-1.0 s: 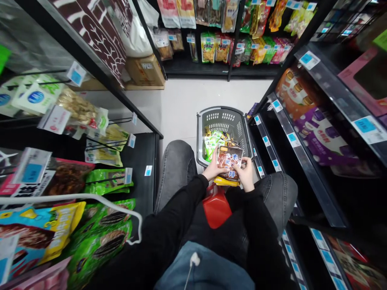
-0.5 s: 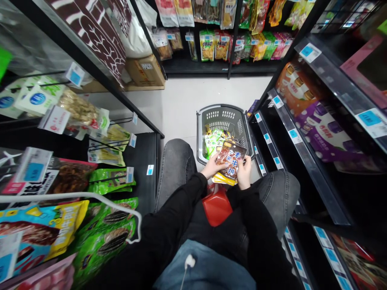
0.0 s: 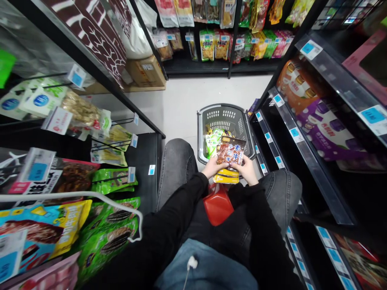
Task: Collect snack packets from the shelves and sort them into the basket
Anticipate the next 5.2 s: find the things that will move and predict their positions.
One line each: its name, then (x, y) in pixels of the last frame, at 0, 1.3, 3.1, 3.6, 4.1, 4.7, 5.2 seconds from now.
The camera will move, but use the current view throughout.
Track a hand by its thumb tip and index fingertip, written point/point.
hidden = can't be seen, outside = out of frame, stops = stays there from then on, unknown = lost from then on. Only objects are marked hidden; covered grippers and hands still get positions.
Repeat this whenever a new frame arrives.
stack of brown and yellow snack packets: (230, 159) (229, 159) (229, 162) (229, 161) (222, 156) (223, 156) (224, 154)
left hand: (231, 165)/(228, 158) (227, 162)/(227, 156) (229, 165)/(228, 156) (229, 164)/(228, 156) (223, 158)/(221, 158) (224, 160)/(209, 139) (224, 158)/(211, 142)
right hand: (231, 162)/(234, 157) (227, 168)/(229, 165) (226, 169)/(228, 165) (228, 169)/(228, 165) (249, 152)/(247, 149) (235, 153)/(235, 152) (233, 154)/(236, 152)

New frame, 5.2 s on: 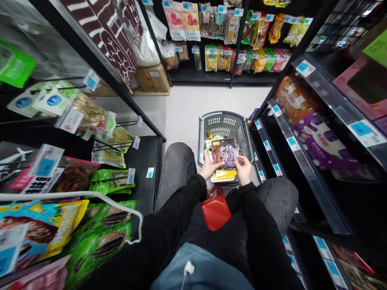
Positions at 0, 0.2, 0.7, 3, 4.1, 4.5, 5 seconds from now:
left hand: (224, 163)/(212, 147) (227, 165)/(224, 160) (227, 168)/(225, 163) unknown
right hand: (233, 160)/(235, 158) (235, 159)/(237, 159) (228, 167)/(230, 163) (238, 157)/(239, 158) (227, 167)/(228, 163) (227, 168)/(229, 168) (239, 159)/(237, 157)

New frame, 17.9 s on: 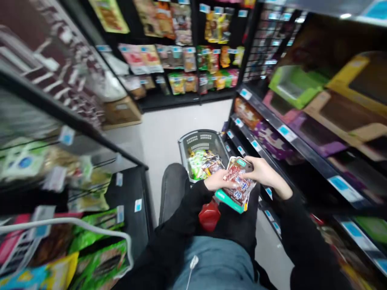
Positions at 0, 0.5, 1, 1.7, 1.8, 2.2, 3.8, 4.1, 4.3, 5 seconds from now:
stack of brown and yellow snack packets: (233, 184) hidden hidden hidden hidden hidden hidden (206, 187) (206, 187) (205, 189)
stack of brown and teal snack packets: (238, 184) (207, 173) (209, 175) (209, 178) (210, 178) (209, 176) hidden (205, 171) stops
left hand: (238, 186)/(240, 179) (208, 179)/(202, 166) (210, 179)/(208, 177) (210, 179)/(209, 176) (210, 178)/(209, 175) (209, 177)/(208, 173) unknown
right hand: (240, 174)/(241, 166) (210, 173)/(214, 171) (212, 173)/(214, 170) (209, 180)/(211, 174) (209, 180)/(211, 175) (209, 179)/(210, 176) (221, 166)/(223, 167) (208, 174)/(212, 170) (207, 174)/(211, 168) (207, 178)/(209, 170)

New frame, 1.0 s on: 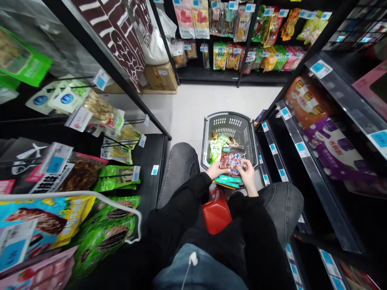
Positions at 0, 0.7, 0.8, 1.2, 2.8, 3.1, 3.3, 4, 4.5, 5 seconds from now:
right hand: (236, 166)/(239, 163) (231, 172)/(234, 166) (231, 173)/(233, 167) (230, 171)/(232, 168) (247, 161)/(248, 163) (231, 166)/(235, 161) (229, 164)/(235, 159) (228, 169)/(232, 161) (229, 167)/(230, 163) (229, 166)/(229, 166)

